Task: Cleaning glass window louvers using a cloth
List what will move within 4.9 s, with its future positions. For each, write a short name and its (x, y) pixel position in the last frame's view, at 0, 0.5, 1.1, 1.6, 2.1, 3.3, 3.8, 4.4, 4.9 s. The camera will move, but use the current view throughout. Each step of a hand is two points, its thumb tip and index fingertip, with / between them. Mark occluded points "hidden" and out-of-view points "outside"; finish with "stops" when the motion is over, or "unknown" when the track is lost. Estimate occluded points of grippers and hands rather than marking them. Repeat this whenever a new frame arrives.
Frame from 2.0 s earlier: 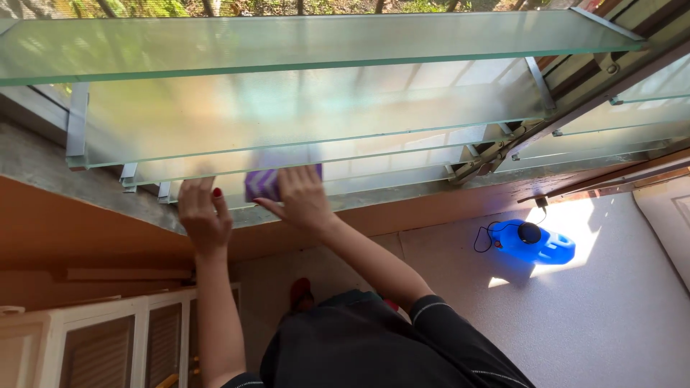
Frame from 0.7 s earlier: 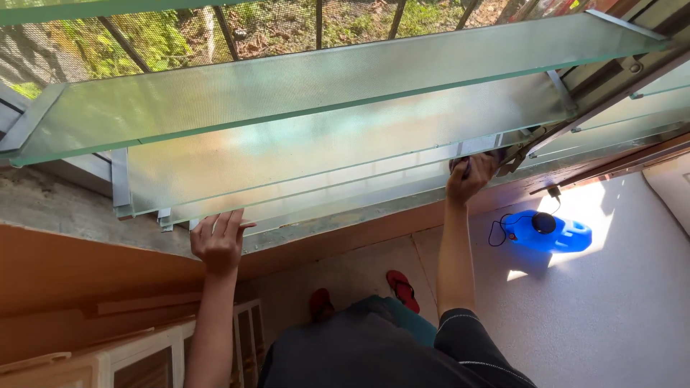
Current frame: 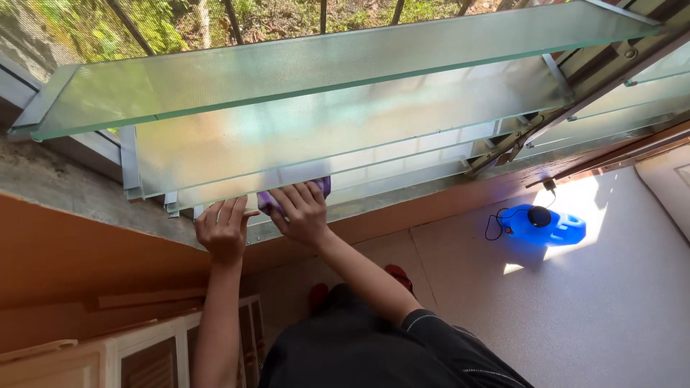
purple patterned cloth: (293, 194) (369, 176) (406, 165) (326, 184) (469, 152) (464, 151) (280, 197) (468, 153) (305, 190)
left hand: (258, 210)/(245, 196) (257, 211)/(245, 197) (257, 211)/(244, 197) (257, 209)/(244, 197) (253, 203)/(244, 193) (241, 203)/(243, 191) (238, 211)/(242, 195) (241, 207)/(244, 196) (244, 204)/(246, 193)
right hand: (271, 203)/(271, 190) (346, 184)/(347, 175) (383, 174)/(383, 168) (304, 195)/(305, 183) (455, 152)/(453, 150) (444, 149)/(444, 144) (248, 212)/(259, 190) (462, 147)/(459, 156) (272, 202)/(283, 185)

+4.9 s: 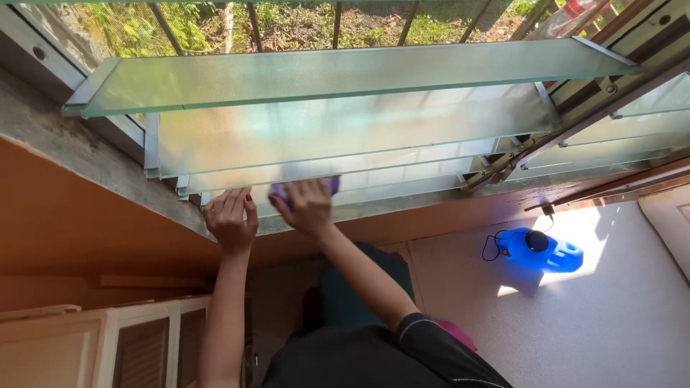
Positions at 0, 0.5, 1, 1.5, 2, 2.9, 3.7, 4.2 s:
purple patterned cloth: (305, 189) (436, 171) (344, 183) (406, 174) (385, 178) (422, 173) (374, 182) (356, 189)
left hand: (247, 197)/(250, 188) (246, 197)/(247, 188) (245, 198)/(247, 189) (245, 200)/(245, 190) (245, 200)/(247, 190) (254, 199)/(256, 198) (260, 208)/(262, 197) (268, 202)/(263, 196)
right hand: (273, 197)/(285, 182) (418, 168)/(421, 167) (322, 187)/(323, 176) (388, 174)/(389, 168) (365, 178)/(367, 172) (396, 168)/(401, 166) (345, 192)/(347, 182) (323, 197)/(331, 186)

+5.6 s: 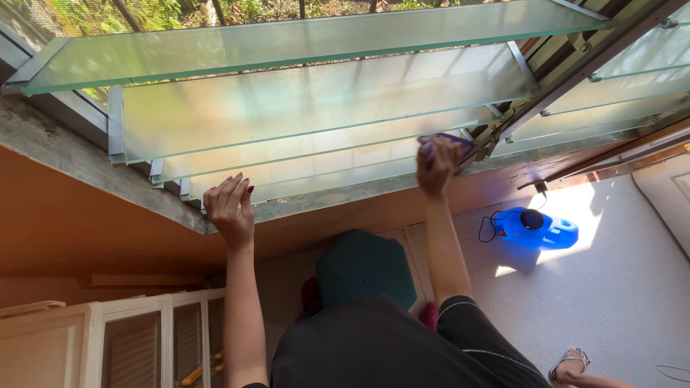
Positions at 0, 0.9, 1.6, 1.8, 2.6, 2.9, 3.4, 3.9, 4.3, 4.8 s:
purple patterned cloth: (446, 149) (435, 150) (290, 175) (364, 159) (288, 176) (378, 158) (451, 151) (289, 180) (388, 158) (378, 161)
right hand: (420, 147)/(425, 143) (409, 149)/(413, 147) (259, 190)/(260, 174) (333, 165)/(338, 156) (256, 193)/(259, 176) (347, 163)/(353, 153) (422, 146)/(431, 143) (258, 200)/(258, 179) (359, 162)/(364, 152) (346, 164)/(354, 156)

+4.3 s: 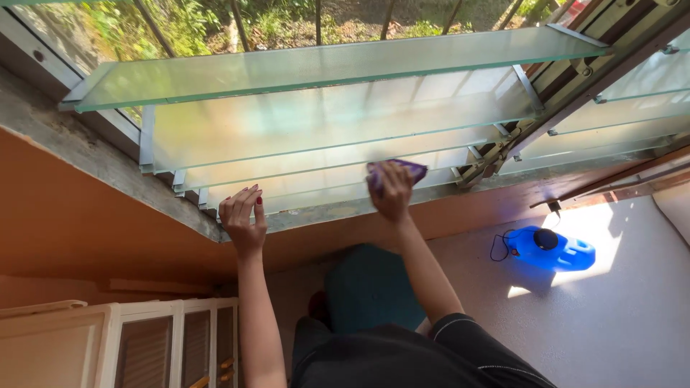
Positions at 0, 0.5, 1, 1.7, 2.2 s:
purple patterned cloth: (397, 174) (387, 176) (307, 190) (389, 176) (371, 178)
right hand: (368, 177)/(374, 167) (356, 179)/(364, 171) (277, 207)/(278, 186) (360, 176)/(368, 169) (344, 182)/(348, 172)

